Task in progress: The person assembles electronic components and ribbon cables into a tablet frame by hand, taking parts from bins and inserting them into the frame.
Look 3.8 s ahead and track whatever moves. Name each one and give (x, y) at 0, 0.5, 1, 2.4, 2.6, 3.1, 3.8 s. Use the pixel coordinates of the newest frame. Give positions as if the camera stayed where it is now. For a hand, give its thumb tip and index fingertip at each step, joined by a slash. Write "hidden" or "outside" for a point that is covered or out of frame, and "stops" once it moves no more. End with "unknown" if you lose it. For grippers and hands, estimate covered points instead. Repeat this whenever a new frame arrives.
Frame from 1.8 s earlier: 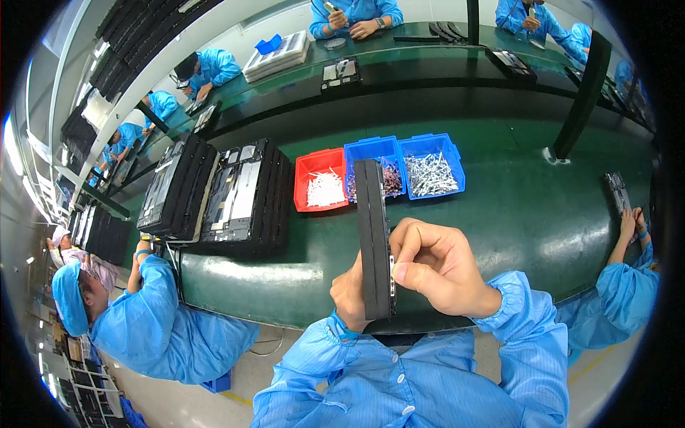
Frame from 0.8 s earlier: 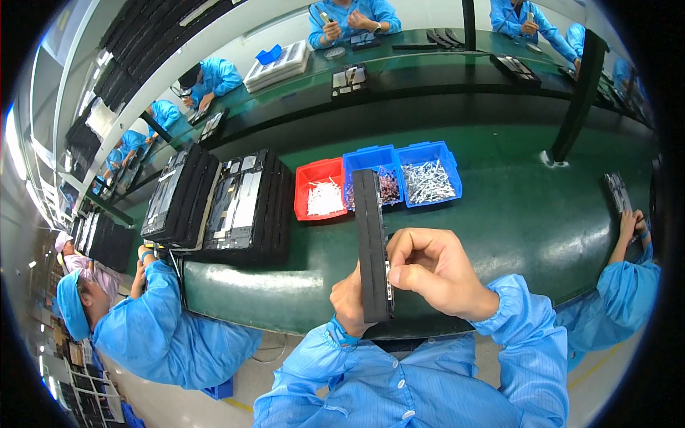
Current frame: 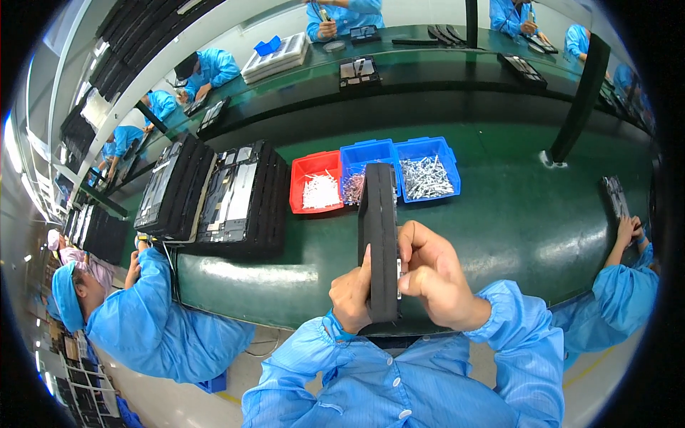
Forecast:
tablet frame on black foam tray: (381, 242) (378, 239) (384, 239) (344, 217) (277, 193) (217, 181) (224, 185)
left hand: (388, 278)/(374, 243) (382, 274)/(372, 243) (388, 275)/(375, 242) (301, 273)/(316, 277) (240, 250)/(254, 258) (189, 223)/(195, 249) (199, 222)/(205, 249)
right hand: (398, 282)/(403, 262) (397, 263)/(400, 243) (402, 267)/(402, 238) (403, 255)/(388, 246) (397, 265)/(388, 258) (395, 273)/(389, 272) (397, 272)/(391, 271)

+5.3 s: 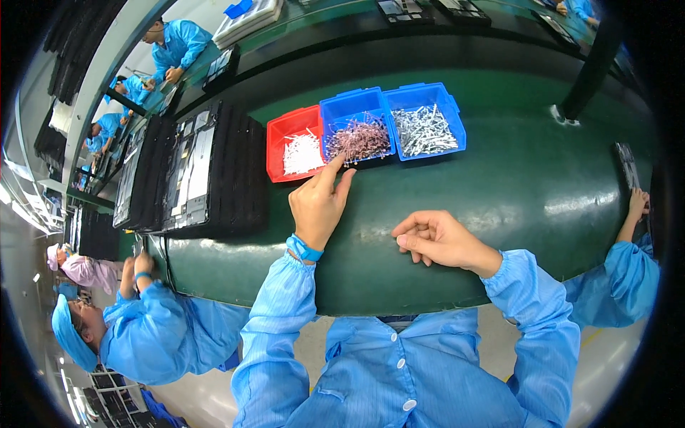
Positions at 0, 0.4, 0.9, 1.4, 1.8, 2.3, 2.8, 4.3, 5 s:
thin pink flex strip: hidden hidden hidden hidden (341, 167) (399, 222) (401, 231) stops
left hand: (351, 174)/(344, 156) (344, 171)/(337, 162) (347, 171)/(343, 167) (348, 170)/(341, 162) (340, 173)/(333, 167) (381, 228)/(382, 216) (395, 236)/(396, 225) stops

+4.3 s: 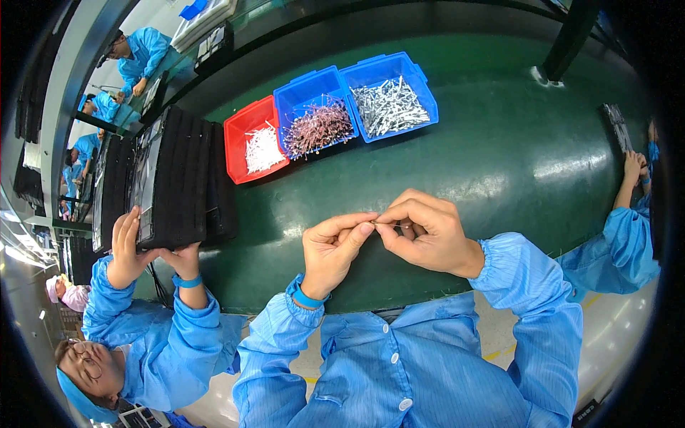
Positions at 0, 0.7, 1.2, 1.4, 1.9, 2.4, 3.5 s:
thin pink flex strip: (375, 221) (372, 221) (371, 221) (375, 215) (374, 221) (378, 215) (400, 187)
left hand: (369, 227)/(371, 212) (367, 224)/(367, 216) (367, 224)/(365, 216) (370, 222)/(373, 209) (367, 226)/(369, 214) (361, 218)/(361, 206) (385, 183)/(385, 176)
right hand: (383, 227)/(386, 222) (382, 228)/(383, 223) (382, 228)/(383, 222) (384, 222)/(388, 219) (382, 226)/(385, 223) (391, 221)/(393, 217) (452, 82)/(457, 90)

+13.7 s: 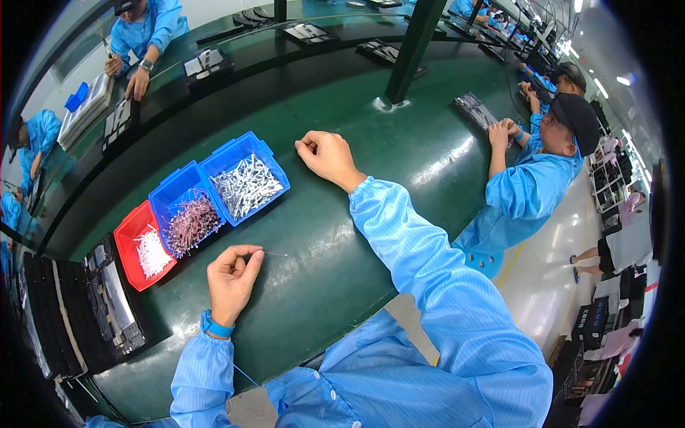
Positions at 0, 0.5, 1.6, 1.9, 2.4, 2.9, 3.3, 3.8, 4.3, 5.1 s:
thin pink flex strip: (274, 254) (274, 253) (273, 251) (274, 252) (274, 253) (274, 252) (275, 252) (277, 248) (281, 244) (290, 251)
tablet frame on black foam tray: (387, 57) (387, 57) (387, 57) (387, 57) (387, 57) (387, 57) (387, 57) (387, 57) (313, 63) (332, 226)
left hand: (260, 254)/(258, 250) (260, 254)/(258, 250) (261, 255)/(258, 250) (260, 255)/(258, 249) (260, 255)/(259, 250) (261, 255)/(258, 249) (261, 255)/(259, 249) (263, 252)/(261, 246) (268, 249)/(264, 243) (279, 253)/(276, 248)

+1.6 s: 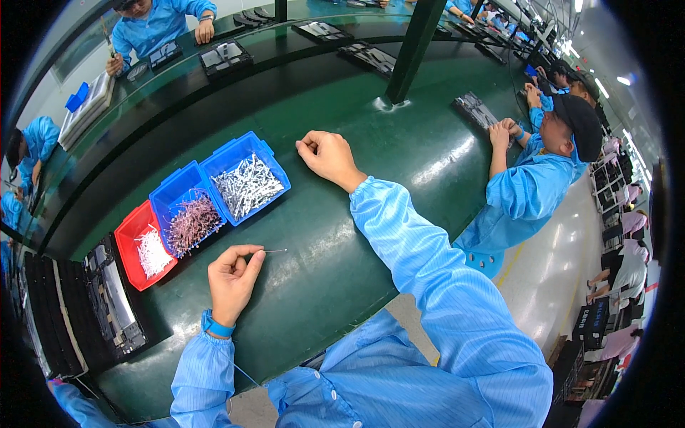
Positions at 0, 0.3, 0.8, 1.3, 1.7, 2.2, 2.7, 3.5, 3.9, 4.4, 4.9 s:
thin pink flex strip: (274, 250) (275, 251) (274, 252) (274, 252) (276, 252) (278, 247) (282, 244) (291, 250) (340, 244) (320, 317) (263, 324)
tablet frame on black foam tray: (370, 58) (370, 58) (370, 58) (370, 58) (370, 58) (370, 58) (313, 63) (332, 226) (322, 259) (310, 310) (301, 320)
left hand: (262, 254)/(259, 249) (261, 254)/(259, 248) (261, 254)/(259, 249) (261, 255)/(259, 249) (262, 255)/(259, 249) (264, 251)/(261, 245) (269, 248)/(265, 243) (280, 253)/(277, 247) (333, 251)/(326, 245) (312, 325)/(307, 318) (262, 331)/(254, 325)

